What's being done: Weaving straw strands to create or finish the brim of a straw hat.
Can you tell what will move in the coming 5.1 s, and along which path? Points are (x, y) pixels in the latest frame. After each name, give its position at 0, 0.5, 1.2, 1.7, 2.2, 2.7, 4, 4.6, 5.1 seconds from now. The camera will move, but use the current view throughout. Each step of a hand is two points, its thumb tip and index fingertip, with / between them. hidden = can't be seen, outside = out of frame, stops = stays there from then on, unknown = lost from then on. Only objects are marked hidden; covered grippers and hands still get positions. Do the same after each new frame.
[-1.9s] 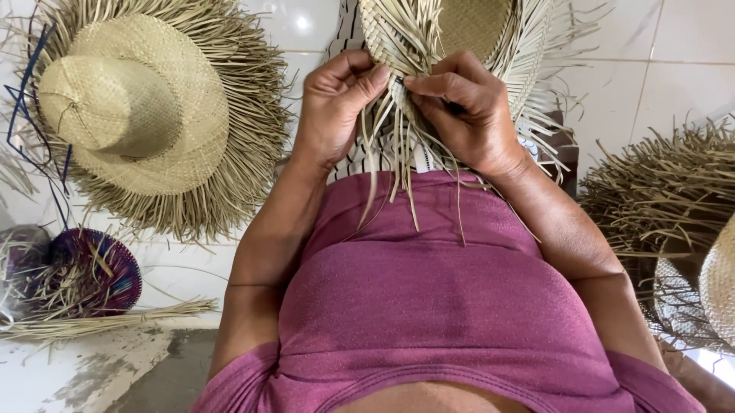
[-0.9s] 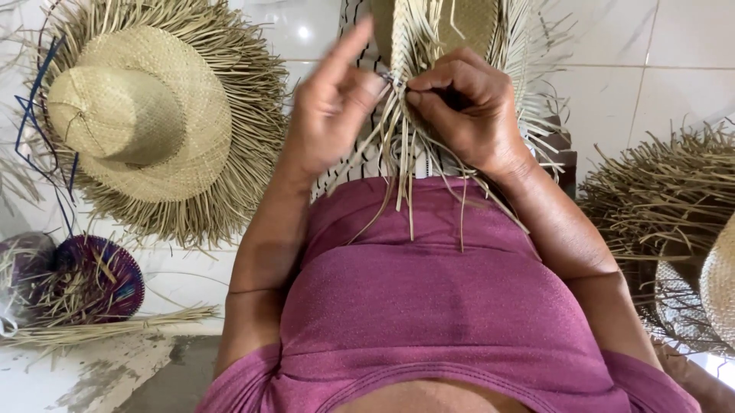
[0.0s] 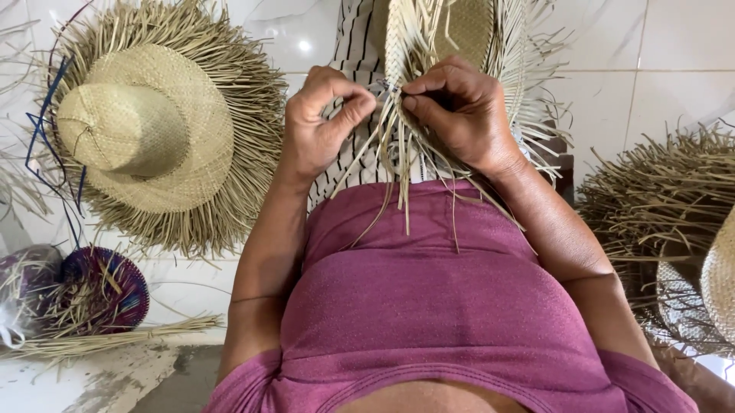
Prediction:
unfinished straw hat with loose strands: (459, 62) (459, 62) (456, 64) (453, 62) (446, 61) (439, 58) (449, 66) stops
left hand: (372, 103)/(369, 105) (366, 88)/(373, 87) (390, 96)/(378, 93) (386, 105)/(397, 110) (372, 97)/(374, 94) (353, 90)/(360, 91) (376, 99)/(375, 90) (371, 108)/(377, 85) (377, 110)/(385, 90)
right hand: (409, 103)/(410, 97) (409, 104)/(411, 99) (403, 107)/(401, 97) (408, 110)/(402, 97) (426, 124)/(405, 106) (461, 144)/(443, 121) (411, 119)/(402, 103) (414, 118)/(402, 109) (407, 119)/(407, 113)

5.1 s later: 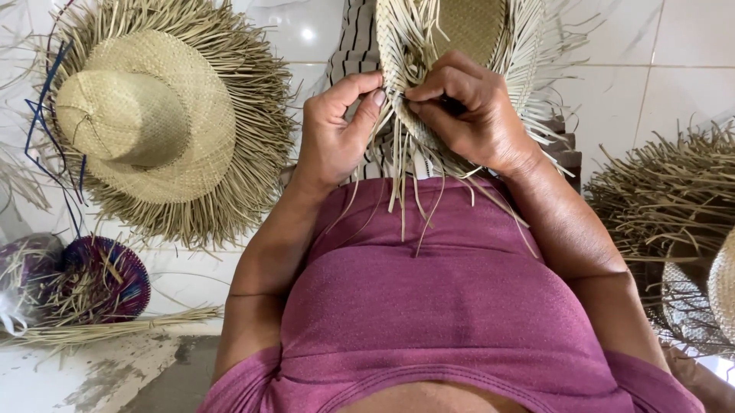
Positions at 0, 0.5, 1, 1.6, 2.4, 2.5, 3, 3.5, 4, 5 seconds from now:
left hand: (383, 99)/(391, 78) (367, 77)/(375, 55) (373, 110)/(373, 103) (383, 83)/(381, 80) (373, 80)/(368, 73) (389, 92)/(389, 114) (385, 88)/(385, 89) (390, 78)/(392, 85) (365, 66)/(367, 101) (386, 88)/(383, 71)
right hand: (413, 109)/(414, 103) (418, 97)/(424, 96) (415, 100)/(424, 97) (414, 99)/(423, 99) (419, 100)/(414, 86) (417, 100)/(412, 86) (445, 117)/(427, 98) (451, 124)/(428, 105) (443, 125)/(426, 105) (422, 113)/(406, 98)

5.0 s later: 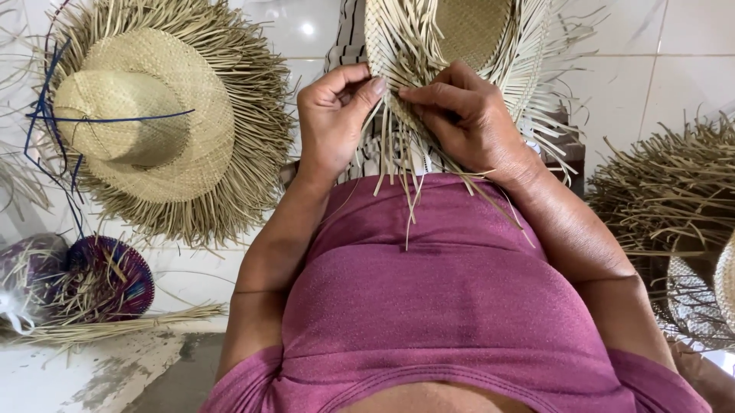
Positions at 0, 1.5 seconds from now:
left hand: (383, 88)/(380, 71) (381, 104)/(382, 82)

